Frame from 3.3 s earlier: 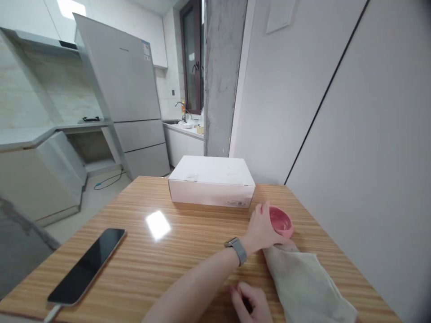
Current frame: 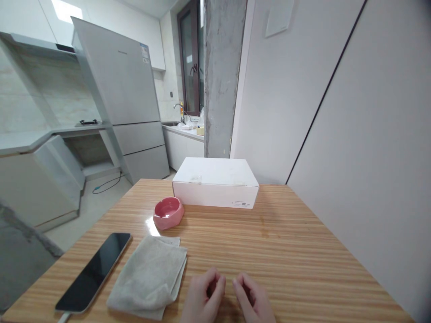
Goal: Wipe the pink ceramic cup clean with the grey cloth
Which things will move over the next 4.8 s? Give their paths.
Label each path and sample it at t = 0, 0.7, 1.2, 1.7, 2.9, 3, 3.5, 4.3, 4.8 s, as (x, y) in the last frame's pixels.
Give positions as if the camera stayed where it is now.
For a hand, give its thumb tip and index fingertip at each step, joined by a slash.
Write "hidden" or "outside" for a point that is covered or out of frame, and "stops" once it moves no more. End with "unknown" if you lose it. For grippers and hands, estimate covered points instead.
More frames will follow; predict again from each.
pink ceramic cup: (168, 214) (168, 214) (168, 214) (168, 214) (168, 214) (168, 214) (168, 214) (210, 210) (222, 216)
left hand: (224, 275)/(220, 296) (224, 278)/(220, 299) (225, 279)/(220, 300) (225, 278)/(221, 300) (225, 278)/(222, 301) (225, 279)/(222, 301) (187, 233)/(171, 209) (213, 220)/(204, 200) (223, 229)/(213, 199)
right hand: (233, 279)/(235, 298) (230, 286)/(231, 300) (230, 286)/(232, 302) (230, 284)/(233, 302) (230, 285)/(231, 301) (230, 285)/(232, 302) (239, 278)/(240, 298) stops

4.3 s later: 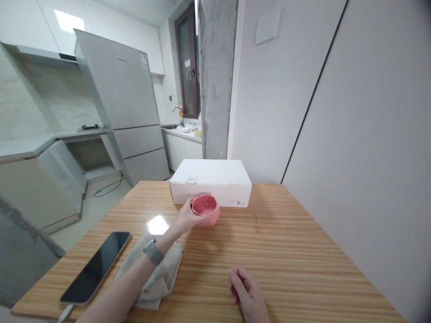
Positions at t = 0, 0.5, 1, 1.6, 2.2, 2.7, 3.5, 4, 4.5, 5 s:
pink ceramic cup: (205, 209) (216, 213) (213, 213) (213, 213) (213, 213) (214, 213) (212, 221) (211, 227) (214, 225) (215, 223)
grey cloth: (154, 274) (154, 274) (151, 268) (218, 262) (247, 264) (235, 204) (214, 243) (227, 225) (217, 234) (229, 220)
left hand: (208, 218)/(200, 200) (217, 225)/(208, 198) (139, 306)/(155, 277) (215, 286)/(224, 269) (219, 253)/(220, 225) (219, 221)/(211, 203) (211, 211)/(214, 226) (212, 211)/(221, 219) unknown
right hand: (230, 269)/(231, 289) (232, 269)/(233, 290) (228, 271)/(231, 291) (247, 250)/(225, 254) (255, 254)/(244, 257) (231, 214)/(228, 211) (218, 264)/(204, 249) (221, 242)/(214, 235) (215, 253)/(209, 246) (224, 238)/(217, 231)

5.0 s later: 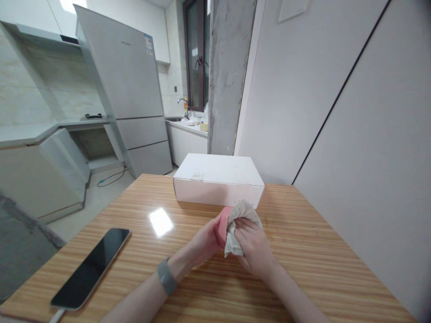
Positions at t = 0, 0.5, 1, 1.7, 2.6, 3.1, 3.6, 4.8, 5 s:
pink ceramic cup: (224, 227) (213, 242) (221, 232) (214, 238) (216, 244) (221, 233) (216, 246) (215, 243) (216, 240)
grey cloth: (240, 224) (227, 238) (236, 232) (228, 241) (232, 240) (236, 234) (232, 239) stops
left hand: (224, 215)/(238, 218) (223, 215)/(226, 225) (224, 213)/(233, 223) (220, 214)/(226, 229) (225, 213)/(233, 225) (225, 214)/(235, 220) (220, 213)/(236, 231) (224, 213)/(235, 228) (224, 214)/(234, 224)
right hand: (235, 245)/(226, 236) (222, 258)/(215, 248) (229, 253)/(222, 241) (222, 257)/(214, 246) (229, 262)/(222, 252) (233, 253)/(223, 241) (230, 264)/(222, 255) (228, 266)/(220, 256) (230, 260)/(221, 249)

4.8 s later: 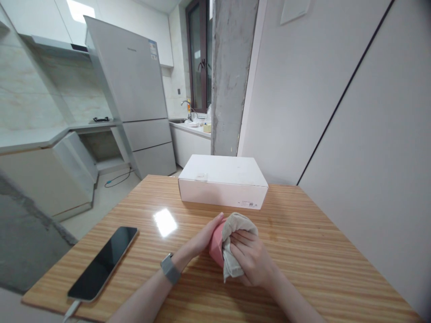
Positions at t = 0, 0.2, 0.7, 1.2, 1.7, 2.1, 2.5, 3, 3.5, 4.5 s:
pink ceramic cup: (218, 242) (219, 239) (225, 229) (217, 243) (222, 237) (225, 228) (217, 243) (223, 227) (218, 236) (222, 239)
grey cloth: (234, 241) (235, 239) (241, 231) (233, 246) (238, 234) (242, 229) (232, 240) (239, 228) (232, 237) (235, 237)
left hand: (227, 213)/(238, 228) (227, 214)/(237, 223) (223, 214)/(236, 220) (218, 210)/(232, 229) (224, 215)/(236, 224) (224, 219)/(235, 224) (223, 214)/(235, 226) (221, 214)/(237, 218) (224, 215)/(233, 222) (225, 212)/(237, 219)
right hand: (231, 264)/(224, 254) (233, 259)/(225, 248) (238, 250)/(227, 238) (231, 267)/(222, 253) (237, 254)/(227, 242) (236, 247)/(229, 237) (230, 261)/(222, 253) (235, 247)/(227, 238) (229, 255)/(220, 245) (234, 254)/(228, 248)

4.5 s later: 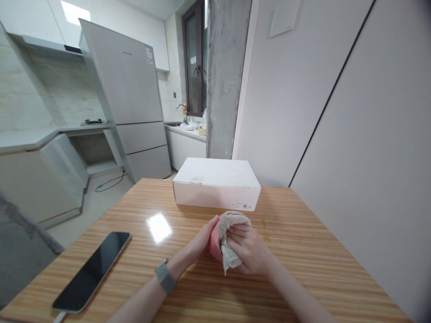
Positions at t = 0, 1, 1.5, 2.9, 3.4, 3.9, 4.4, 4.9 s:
pink ceramic cup: (216, 240) (212, 244) (218, 230) (222, 227) (211, 244) (222, 228) (216, 246) (226, 224)
grey cloth: (229, 238) (224, 242) (231, 234) (237, 228) (225, 246) (235, 230) (232, 237) (243, 221)
right hand: (228, 255)/(222, 250) (223, 256)/(215, 248) (227, 252)/(220, 243) (233, 246)/(225, 236) (221, 263)/(217, 254) (230, 248)/(222, 239) (229, 259)/(222, 250) (236, 240)/(228, 231)

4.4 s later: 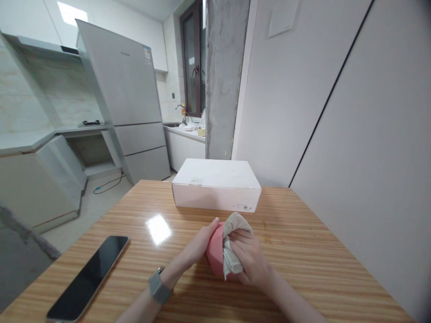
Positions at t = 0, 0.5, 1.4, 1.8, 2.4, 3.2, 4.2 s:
pink ceramic cup: (216, 250) (227, 227) (217, 237) (212, 249) (222, 231) stops
grey cloth: (233, 240) (244, 224) (231, 243) (227, 254) (237, 234) (245, 222) hidden
left hand: (221, 220)/(232, 228) (223, 224)/(235, 222) (219, 220)/(228, 221) (216, 218)/(229, 228) (219, 220)/(232, 218) (209, 213)/(223, 217) (212, 215)/(224, 216)
right hand: (230, 264)/(223, 254) (237, 244)/(229, 234) (228, 258)/(221, 251) (228, 269)/(218, 261) (233, 252)/(224, 242) (247, 213)/(237, 215) unknown

